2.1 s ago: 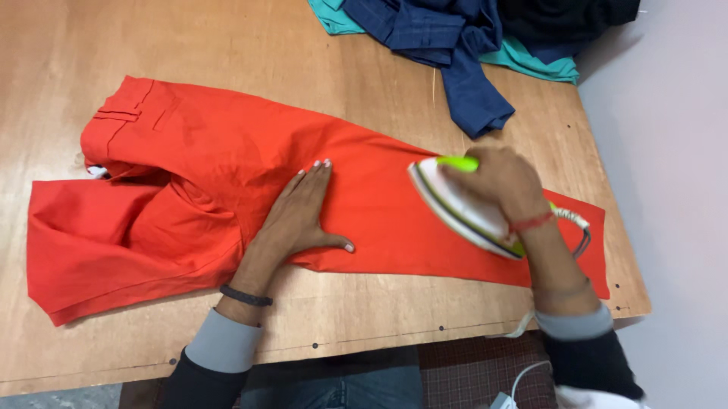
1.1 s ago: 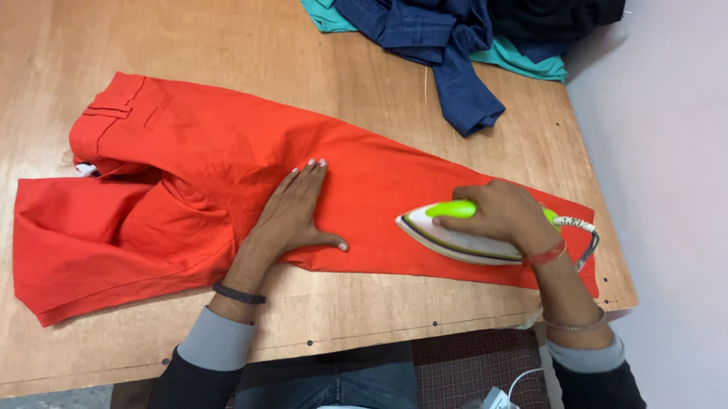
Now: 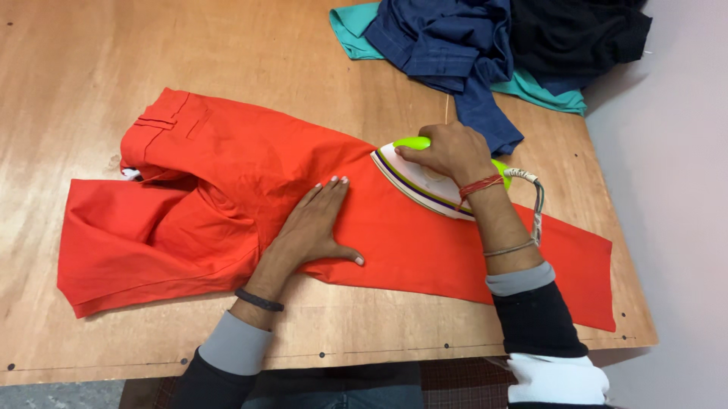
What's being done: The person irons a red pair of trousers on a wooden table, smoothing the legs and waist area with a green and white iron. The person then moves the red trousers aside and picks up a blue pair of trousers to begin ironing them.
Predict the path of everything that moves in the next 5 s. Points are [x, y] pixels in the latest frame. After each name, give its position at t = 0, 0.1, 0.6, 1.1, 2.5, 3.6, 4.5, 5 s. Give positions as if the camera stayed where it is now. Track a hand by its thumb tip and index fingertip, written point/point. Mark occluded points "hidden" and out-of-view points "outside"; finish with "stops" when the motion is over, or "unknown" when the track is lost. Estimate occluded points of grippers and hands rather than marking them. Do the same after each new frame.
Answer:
green and white iron: [430, 181] [440, 183] [511, 208] [482, 237] [439, 240] [413, 210] [410, 229] [427, 214]
right hand: [400, 152]/[420, 145] [411, 156]/[432, 148] [489, 175]/[500, 167] [458, 228]/[476, 211] [408, 235]/[426, 207] [378, 180]/[405, 168] [371, 213]/[393, 195] [395, 184]/[420, 175]

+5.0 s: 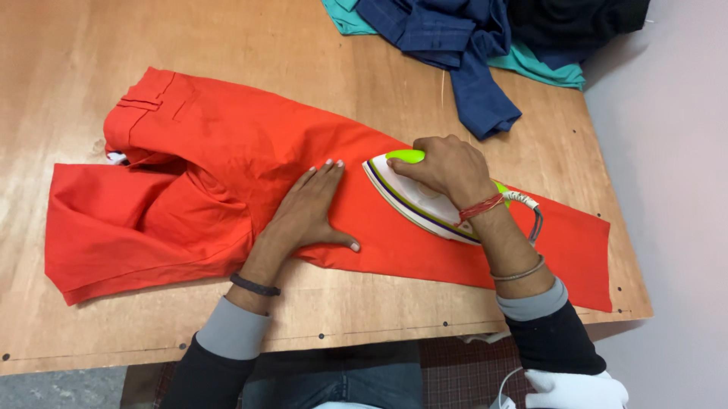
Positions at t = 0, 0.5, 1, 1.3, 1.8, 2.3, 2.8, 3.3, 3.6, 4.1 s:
green and white iron: [424, 197] [441, 222] [453, 228] [466, 209] [479, 233] [483, 233] [482, 210] [468, 210] [457, 221] [442, 202]
right hand: [391, 166]/[416, 157] [409, 202]/[431, 191] [422, 214]/[446, 203] [441, 183]/[460, 171] [450, 217]/[474, 211] [452, 223]/[469, 203] [455, 184]/[473, 183] [441, 187]/[461, 168] [428, 206]/[446, 183] [409, 176]/[432, 167]

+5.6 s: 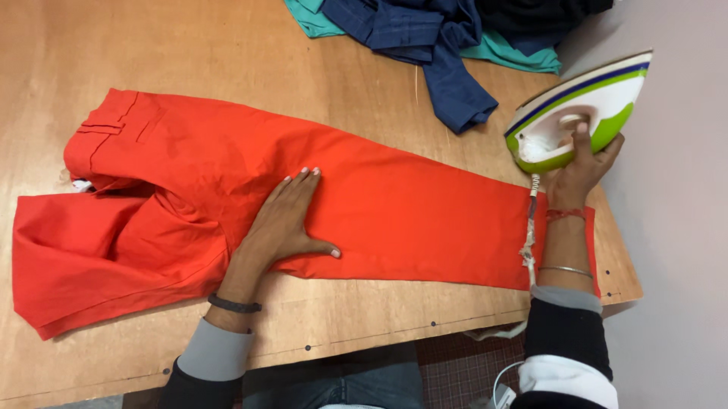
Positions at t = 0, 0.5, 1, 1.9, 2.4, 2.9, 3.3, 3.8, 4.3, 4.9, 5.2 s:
green and white iron: [577, 115] [571, 132] [571, 132] [571, 132] [571, 132] [571, 132] [571, 132] [571, 132] [583, 119] [365, 189] [353, 199]
red trousers: [259, 206] [259, 206] [277, 210] [300, 231] [343, 228] [353, 251] [361, 249] [357, 247] stops
left hand: [337, 257]/[315, 171] [332, 254]/[311, 195] [135, 281]/[84, 238] [152, 215]/[139, 197] [247, 223]/[259, 200] [223, 325]/[228, 303] [270, 224]/[227, 175] [342, 221]/[325, 168] [320, 223]/[300, 161] [267, 172]/[262, 161] [242, 163]/[213, 144]
right hand: [579, 124]/[599, 121] [549, 167]/[612, 154] [367, 272]/[370, 259] [452, 237]/[448, 227] [430, 248]/[432, 222] [466, 227]/[449, 198] [360, 301]/[350, 260] [573, 186]/[630, 185] [564, 143]/[597, 134] [385, 180]/[371, 134] [338, 184]/[368, 169]

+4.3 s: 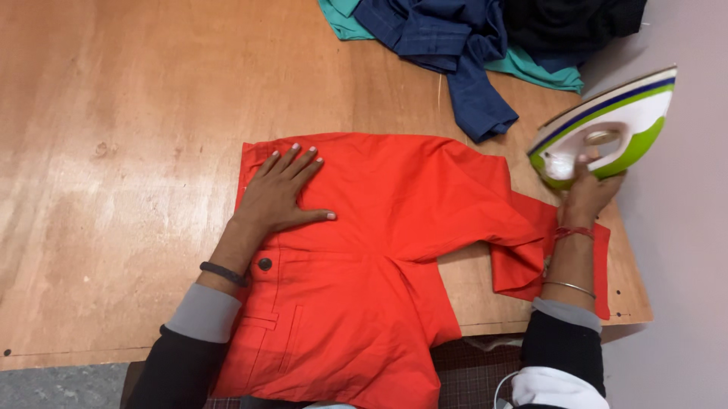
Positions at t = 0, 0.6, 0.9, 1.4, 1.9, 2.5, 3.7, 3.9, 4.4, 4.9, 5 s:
green and white iron: [603, 132] [386, 185] [372, 194] [360, 204] [360, 192] [350, 190] [355, 175] [353, 194] [344, 181] [327, 176] [330, 182]
left hand: [334, 218]/[319, 157] [286, 165]/[282, 154] [263, 155]/[237, 135] [251, 142]/[237, 145] [261, 143]/[263, 126] [257, 153]/[261, 138] [257, 150]/[261, 138] [257, 149]/[263, 137] [258, 149]/[262, 138] [261, 150]/[259, 133] [257, 149]/[255, 128]
right hand: [581, 156]/[614, 149] [402, 179]/[391, 134] [356, 181]/[385, 168] [345, 196]/[374, 181] [341, 173]/[373, 163] [329, 170]/[363, 159] [332, 151]/[370, 143] [338, 183]/[366, 168] [323, 167]/[355, 151] [303, 155]/[339, 143] [307, 164]/[343, 151]

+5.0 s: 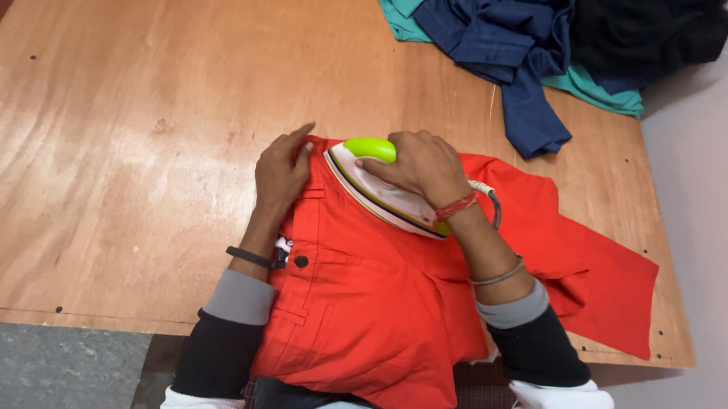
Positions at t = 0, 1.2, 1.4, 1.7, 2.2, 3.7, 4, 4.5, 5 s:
green and white iron: [388, 187] [432, 190] [422, 212] [406, 190] [397, 218] [417, 190] [402, 219] [388, 183] [387, 184]
right hand: [360, 165]/[395, 156] [412, 156]/[442, 151] [403, 206]/[429, 193] [381, 172]/[411, 159] [379, 218]/[398, 192] [395, 152]/[415, 135] [384, 210]/[386, 181] [360, 162]/[371, 139] [363, 157]/[375, 135]

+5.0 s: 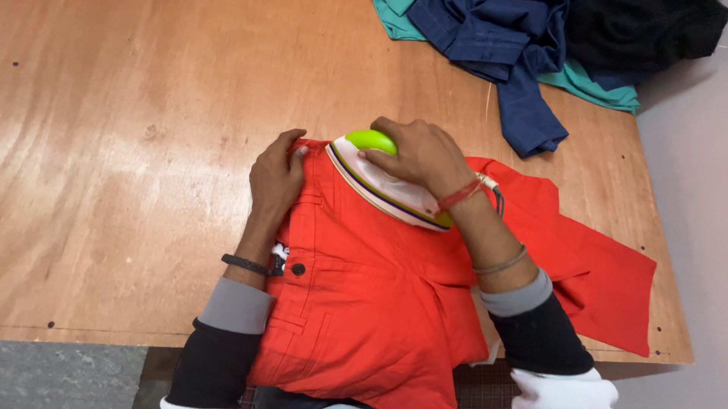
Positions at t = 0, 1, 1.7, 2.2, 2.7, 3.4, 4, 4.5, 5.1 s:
green and white iron: [388, 182] [424, 234] [404, 229] [419, 217] [437, 201] [439, 207] [463, 174] [685, 153] [725, 192]
left hand: [303, 147]/[301, 131] [305, 148]/[303, 134] [303, 146]/[301, 132] [303, 147]/[302, 133] [305, 148]/[303, 134] [302, 148]/[300, 135] [303, 144]/[300, 131] [305, 147]/[298, 133] [314, 158]/[291, 135]
right hand: [363, 155]/[375, 134] [406, 242]/[396, 211] [381, 211]/[391, 187] [394, 191]/[407, 169] [416, 172]/[431, 156] [417, 192]/[421, 169] [450, 131]/[473, 128] [702, 157]/outside [704, 215]/outside

